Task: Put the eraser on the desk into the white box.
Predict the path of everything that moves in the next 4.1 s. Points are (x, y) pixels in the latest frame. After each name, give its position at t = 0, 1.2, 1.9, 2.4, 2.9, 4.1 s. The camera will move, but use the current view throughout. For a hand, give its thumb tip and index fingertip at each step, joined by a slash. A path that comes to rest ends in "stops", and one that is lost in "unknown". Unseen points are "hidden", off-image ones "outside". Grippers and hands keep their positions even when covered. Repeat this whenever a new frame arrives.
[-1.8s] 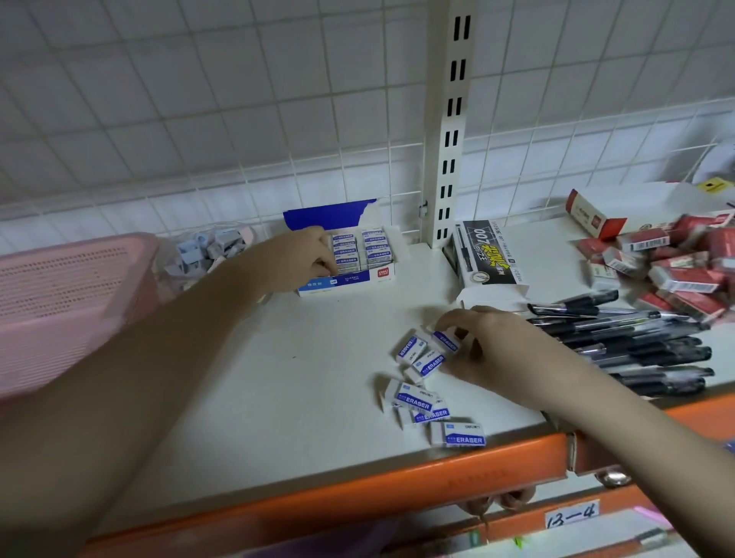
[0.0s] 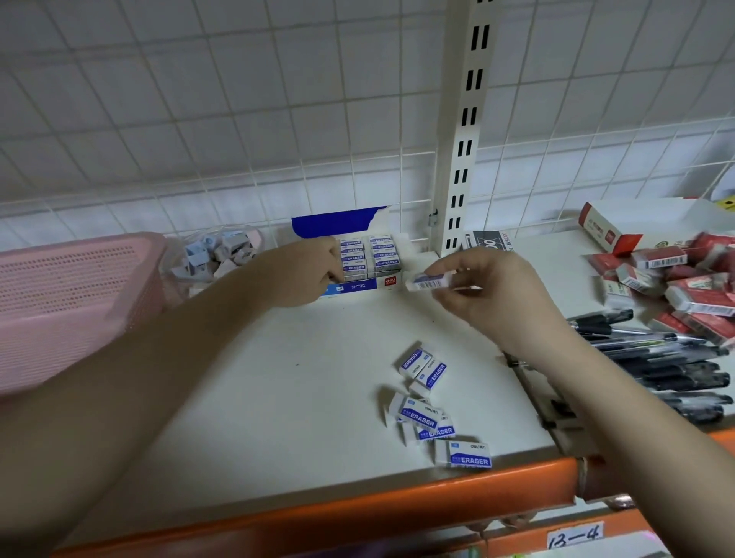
white and blue eraser: (428, 281) (365, 268) hidden hidden hidden hidden
white and blue eraser: (415, 361) (422, 357) (397, 361) (345, 312) (338, 278) hidden
white and blue eraser: (430, 375) (430, 375) (430, 375) (430, 375) (428, 376) (449, 335)
left hand: (333, 269)/(344, 270) (397, 380)/(423, 369) (395, 364)/(407, 332) (350, 319)/(357, 306) (336, 257)/(329, 265) (329, 280)/(344, 265)
right hand: (437, 290)/(425, 281) (367, 255)/(369, 257) (357, 276)/(367, 262) (407, 304)/(427, 299) (431, 388)/(404, 372) (447, 349)/(429, 330)

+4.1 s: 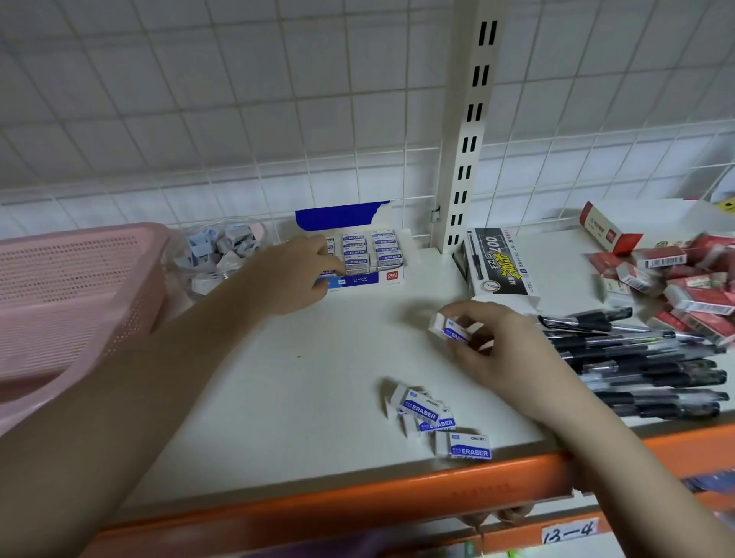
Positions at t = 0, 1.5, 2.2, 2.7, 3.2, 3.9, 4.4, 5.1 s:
white and blue eraser: (417, 404) (297, 358) (303, 322) (361, 239) (375, 250) hidden hidden hidden
white and blue eraser: hidden (407, 403) (407, 403) (422, 399) (463, 357) (474, 330) (412, 252) hidden
white and blue eraser: (431, 422) (431, 422) (431, 422) (431, 422) (431, 422) (431, 422) (431, 422) (406, 419)
left hand: (331, 274)/(346, 259) (325, 349)/(327, 345) (307, 312)/(316, 294) (360, 242)/(364, 224) (382, 267)/(380, 251) (359, 262)/(377, 264) (451, 403)/(454, 378) (408, 410)/(425, 382)
right hand: (448, 343)/(431, 324) (366, 262)/(357, 267) (392, 379)/(373, 365) (394, 417)/(406, 389) (468, 362)/(459, 345) (478, 341)/(478, 332) (422, 249)/(412, 248) (398, 251)/(397, 258)

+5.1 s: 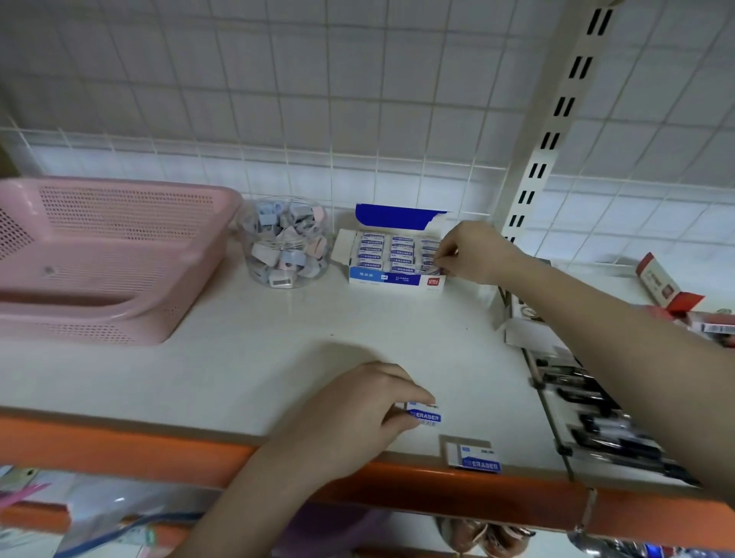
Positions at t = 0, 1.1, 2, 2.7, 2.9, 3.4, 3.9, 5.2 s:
white and blue eraser: (423, 413) (411, 257) (438, 256) hidden hidden hidden hidden hidden
white and blue eraser: (474, 458) (474, 458) (510, 400) (528, 346) (532, 341) (504, 284) (433, 266) hidden
left hand: (426, 406)/(448, 385) (413, 268)/(415, 252) (441, 271)/(449, 272) (440, 266)/(441, 273) (436, 266)/(440, 264) (406, 268)/(423, 282) (345, 313)/(362, 305) (386, 274)/(399, 257)
right hand: (444, 259)/(441, 266) (443, 453)/(429, 426) (488, 391)/(484, 380) (520, 361)/(518, 325) (526, 357)/(527, 327) (512, 287)/(496, 279) (444, 266)/(428, 261) (443, 267)/(452, 267)

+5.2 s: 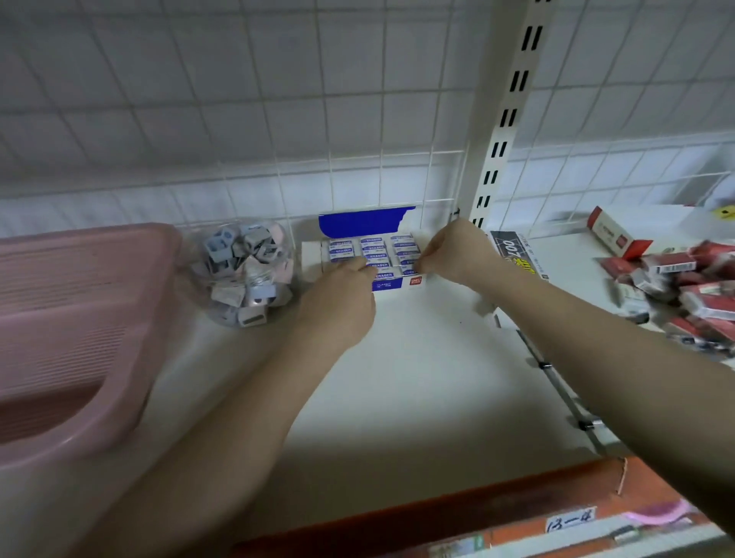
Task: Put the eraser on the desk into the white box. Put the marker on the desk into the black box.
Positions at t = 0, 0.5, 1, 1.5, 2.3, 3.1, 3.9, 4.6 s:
black pen box: (517, 255) (522, 280) (545, 242) (539, 323) (468, 311) (619, 341) (600, 322) (525, 310)
pair of black gel pens: hidden hidden (664, 284) (580, 309) outside outside outside hidden
left hand: (367, 285)/(374, 262) (477, 262)/(541, 258) (536, 251)/(580, 204) (541, 365)/(542, 273) (497, 355)/(452, 262) (669, 384)/(636, 276) (631, 354)/(632, 263) (553, 347)/(528, 258)
right hand: (422, 263)/(429, 260) (631, 313)/(613, 303) (702, 338)/(679, 328) (602, 301)/(586, 288) (715, 253)/(729, 263) outside outside (627, 378)/(587, 321)

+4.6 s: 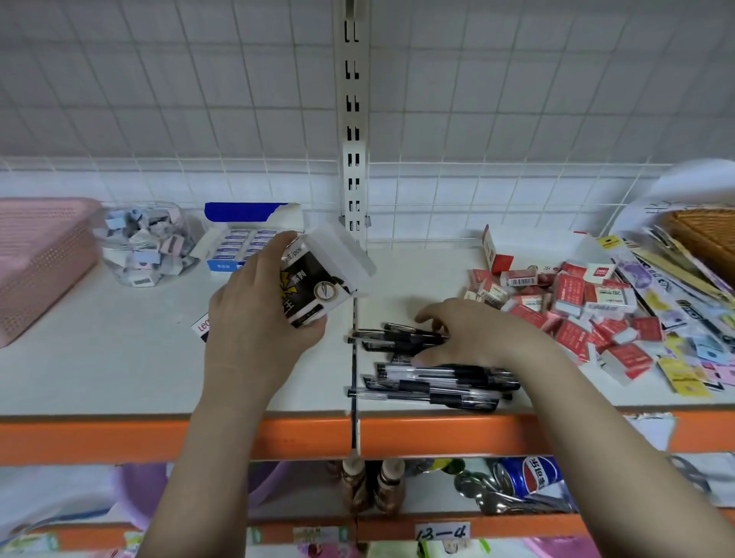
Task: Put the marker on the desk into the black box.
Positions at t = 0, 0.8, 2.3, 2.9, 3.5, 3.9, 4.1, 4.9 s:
black pen box: (305, 283) (300, 281) (336, 288) (351, 294) (331, 284) (352, 293) (352, 293) (296, 290)
bunch of black gel pens: (408, 337) (430, 250) (528, 192) (561, 174) (526, 197) (413, 242) (455, 221) (389, 284)
left hand: (322, 317)/(294, 236) (321, 314)/(287, 232) (359, 317)/(323, 237) (369, 321)/(334, 240) (354, 314)/(308, 233) (377, 314)/(334, 241) (377, 313)/(333, 241) (323, 313)/(294, 241)
right hand: (408, 360)/(409, 314) (421, 267)/(421, 264) (519, 170)/(489, 168) (536, 159)/(511, 148) (484, 190)/(454, 202) (383, 239)/(393, 246) (418, 218)/(435, 224) (394, 282)/(360, 258)

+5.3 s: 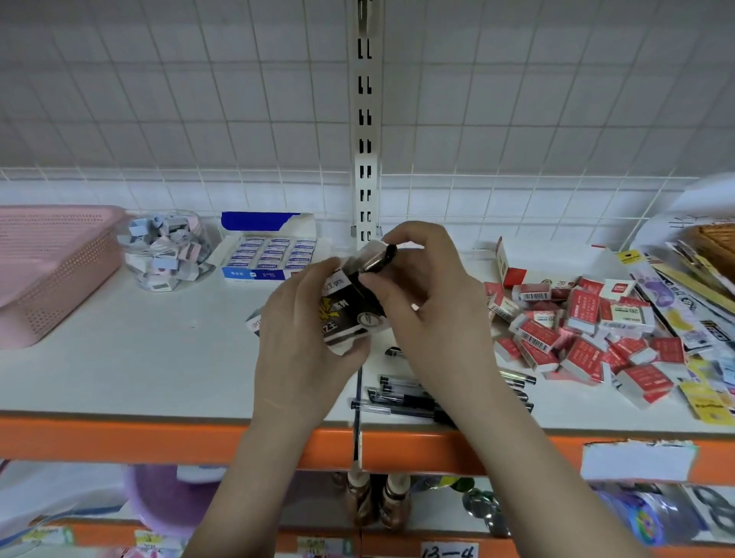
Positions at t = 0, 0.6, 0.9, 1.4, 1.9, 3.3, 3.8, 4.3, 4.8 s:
black pen box: (343, 306) (333, 300) (333, 307) (320, 310) (314, 310) (356, 315) (358, 306) (377, 321) (372, 327)
bunch of black gel pens: (439, 361) (439, 361) (439, 361) (431, 361) (449, 318) (465, 255) (553, 243) (450, 281) (561, 263)
left hand: (368, 327)/(342, 269) (394, 344)/(326, 250) (387, 342)/(349, 264) (356, 340)/(317, 267) (356, 339)/(310, 262) (398, 332)/(358, 272) (407, 335)/(356, 263) (426, 348)/(372, 271) (414, 348)/(367, 281)
right hand: (368, 273)/(372, 247) (371, 314)/(356, 253) (437, 284)/(423, 260) (425, 377)/(427, 362) (446, 331)/(455, 330) (418, 264)/(419, 268) (559, 197)/(509, 198) (410, 276)/(401, 262) (598, 221)/(555, 208)

